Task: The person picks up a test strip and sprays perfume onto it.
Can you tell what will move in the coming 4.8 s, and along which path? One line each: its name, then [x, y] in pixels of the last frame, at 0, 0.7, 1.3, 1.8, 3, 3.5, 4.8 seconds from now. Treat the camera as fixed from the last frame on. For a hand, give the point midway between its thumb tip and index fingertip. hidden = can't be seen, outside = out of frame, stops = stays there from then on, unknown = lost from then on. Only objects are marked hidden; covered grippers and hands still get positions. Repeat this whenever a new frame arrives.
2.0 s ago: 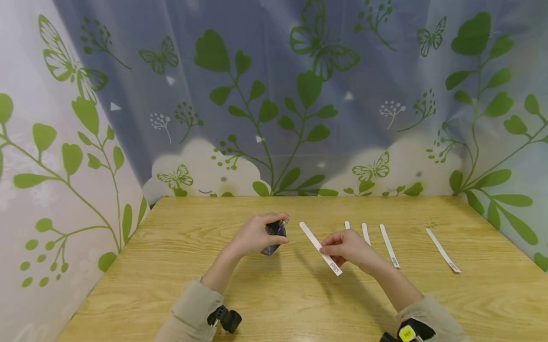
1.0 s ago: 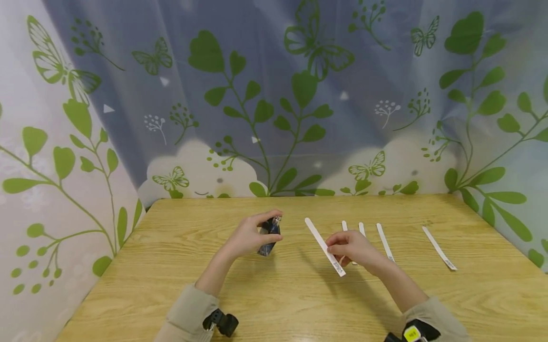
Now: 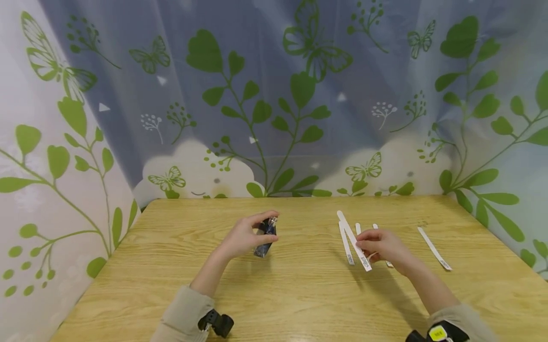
white paper test strip: [355, 241] [386, 237] [404, 239] [406, 243] [410, 245] [400, 230] [400, 230]
right hand: [351, 239] [384, 239] [401, 244] [403, 246] [410, 242] [402, 230] [377, 237]

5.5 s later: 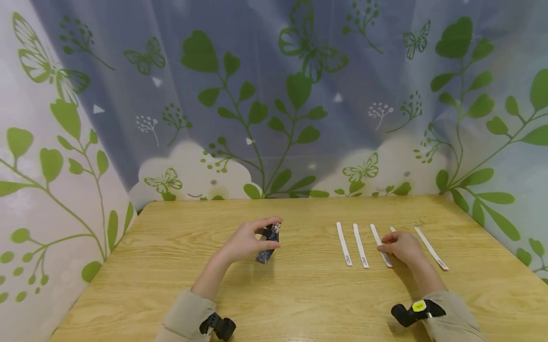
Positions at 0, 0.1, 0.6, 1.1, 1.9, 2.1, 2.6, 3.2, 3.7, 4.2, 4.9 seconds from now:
white paper test strip: [381, 245] [381, 245] [381, 245] [383, 246] [380, 245] [380, 245] [381, 241] [373, 236] [359, 236] [344, 240] [327, 250]
right hand: [375, 241] [375, 241] [375, 242] [378, 244] [377, 242] [376, 241] [375, 239] [368, 234] [353, 233] [340, 236] [323, 245]

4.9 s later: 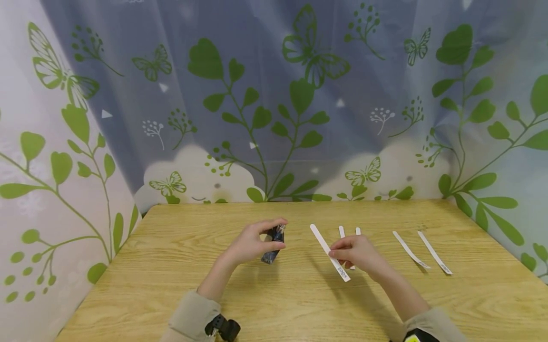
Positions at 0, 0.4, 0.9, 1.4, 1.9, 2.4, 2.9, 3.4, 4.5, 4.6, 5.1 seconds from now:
white paper test strip: [330, 253] [323, 254] [319, 255] [318, 256] [319, 256] [320, 255] [319, 256] [319, 256] [326, 254] [328, 254] [347, 250]
right hand: [325, 248] [319, 250] [316, 250] [315, 251] [316, 251] [317, 251] [316, 251] [316, 251] [323, 250] [325, 251] [342, 247]

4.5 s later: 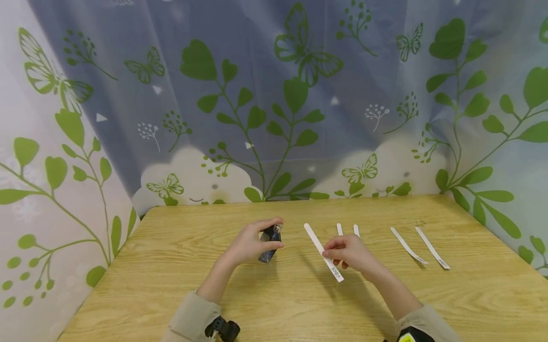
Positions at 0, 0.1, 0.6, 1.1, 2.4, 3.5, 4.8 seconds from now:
white paper test strip: [324, 252] [325, 252] [338, 245] [359, 240] [383, 245] [382, 247] [372, 236]
right hand: [320, 248] [322, 249] [340, 245] [360, 240] [380, 242] [382, 245] [372, 231]

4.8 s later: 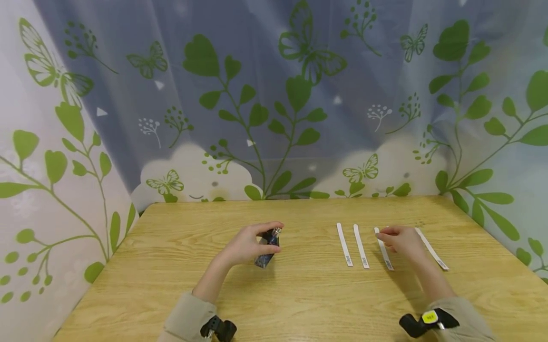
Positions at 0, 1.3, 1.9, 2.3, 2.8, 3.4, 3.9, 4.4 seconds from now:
white paper test strip: [360, 246] [361, 246] [362, 247] [361, 246] [363, 246] [358, 240] [347, 239] [335, 244]
right hand: [373, 231] [356, 242] [359, 244] [359, 243] [358, 242] [352, 237] [341, 236] [330, 240]

